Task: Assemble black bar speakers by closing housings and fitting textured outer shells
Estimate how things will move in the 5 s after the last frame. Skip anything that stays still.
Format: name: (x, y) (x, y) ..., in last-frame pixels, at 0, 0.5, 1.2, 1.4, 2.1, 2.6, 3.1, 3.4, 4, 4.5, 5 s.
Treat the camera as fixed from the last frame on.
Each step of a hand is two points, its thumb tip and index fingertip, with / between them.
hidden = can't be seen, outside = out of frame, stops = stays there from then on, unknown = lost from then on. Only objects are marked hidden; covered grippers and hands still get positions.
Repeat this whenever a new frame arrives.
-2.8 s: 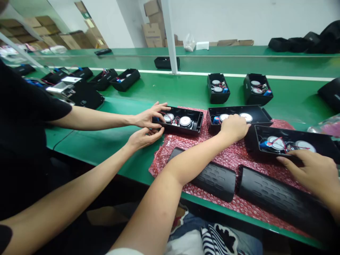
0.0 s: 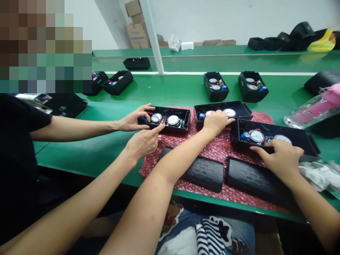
right hand: (254, 144)/(267, 151) (255, 146)/(268, 151) (253, 148)/(263, 150) (249, 150)/(264, 151) (246, 145)/(261, 148) (247, 144)/(260, 148) (249, 144)/(260, 150) (248, 143)/(261, 149) (252, 144)/(264, 150) (253, 143)/(265, 151) (254, 146)/(266, 150)

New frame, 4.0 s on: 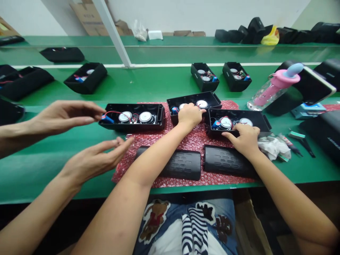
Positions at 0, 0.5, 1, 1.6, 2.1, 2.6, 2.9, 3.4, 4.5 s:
left hand: (204, 108)/(195, 111) (204, 109)/(195, 111) (206, 110)/(196, 112) (205, 112)/(198, 112) (206, 110)/(198, 111) (206, 111)/(199, 112) (206, 110)/(198, 111) (205, 110)/(198, 111) (205, 150)/(210, 140)
right hand: (223, 130)/(233, 133) (223, 129)/(233, 134) (224, 132)/(234, 134) (222, 131)/(235, 134) (222, 130)/(235, 134) (222, 130)/(235, 134) (222, 131)/(235, 134) (222, 132)/(234, 134) (223, 140)/(233, 142)

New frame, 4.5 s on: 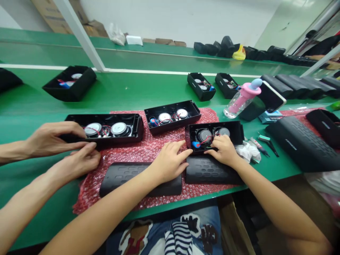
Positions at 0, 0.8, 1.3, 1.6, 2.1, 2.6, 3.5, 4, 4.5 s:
open black speaker housing: (173, 117) (173, 117) (173, 117) (173, 117) (173, 117) (173, 117) (172, 116) (180, 121) (180, 124)
open black speaker housing: (214, 136) (207, 135) (202, 152) (208, 150) (206, 152) (192, 145) (219, 133) (227, 125) (228, 135)
left hand: (186, 162)/(191, 151) (182, 157)/(185, 142) (183, 157)/(180, 131) (183, 156)/(179, 131) (182, 157)/(178, 134) (177, 154)/(175, 139) (184, 119)/(176, 91) (193, 120)/(178, 91) (152, 144)/(160, 101)
right hand: (204, 150)/(213, 151) (214, 134)/(216, 143) (199, 130)/(212, 139) (198, 125)/(205, 133) (198, 134)/(210, 140) (199, 144)/(201, 141) (186, 152)/(195, 134) (218, 143)/(217, 131) (228, 150)/(227, 130)

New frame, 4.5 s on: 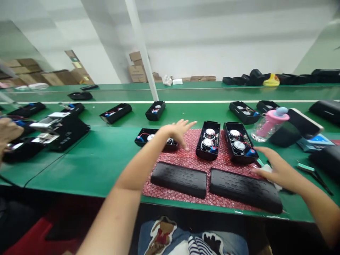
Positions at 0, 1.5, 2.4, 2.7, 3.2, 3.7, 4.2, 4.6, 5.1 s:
black textured outer shell: (178, 179) (178, 179) (160, 151) (149, 153) (152, 153) (168, 142) (212, 135) stops
black textured outer shell: (244, 190) hidden (238, 135) (237, 137) (238, 137) (236, 139) (239, 138) stops
left hand: (187, 150)/(195, 121) (192, 154)/(194, 139) (152, 137)/(171, 143) (140, 137)/(162, 141) (145, 137)/(164, 143) (162, 125)/(182, 132) (225, 133)/(207, 118) stops

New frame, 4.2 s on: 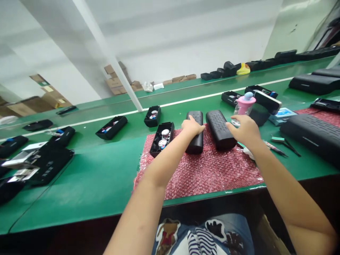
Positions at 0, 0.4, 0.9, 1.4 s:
right hand: (228, 122)/(230, 118) (254, 139)/(254, 136) (275, 150)/(275, 148) (291, 162)/(290, 161)

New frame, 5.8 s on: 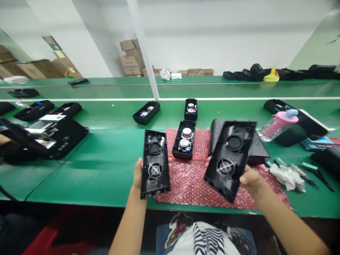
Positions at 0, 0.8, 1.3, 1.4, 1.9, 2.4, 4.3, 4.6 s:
open black speaker housing: (184, 140) (184, 140) (184, 140) (184, 140) (184, 140) (181, 154) (195, 154) (195, 154)
black textured outer shell: hidden (184, 138) (184, 139) (184, 140) (183, 137) (185, 138) (199, 139) (199, 139)
black textured outer shell: (155, 163) (140, 179) (139, 178) (139, 178) (140, 178) (142, 179) hidden (137, 174)
left hand: (141, 159)/(164, 159) (124, 179)/(145, 168) (123, 181)/(145, 169) (123, 181)/(145, 168) (125, 178)/(144, 166) (128, 178)/(145, 167) unknown

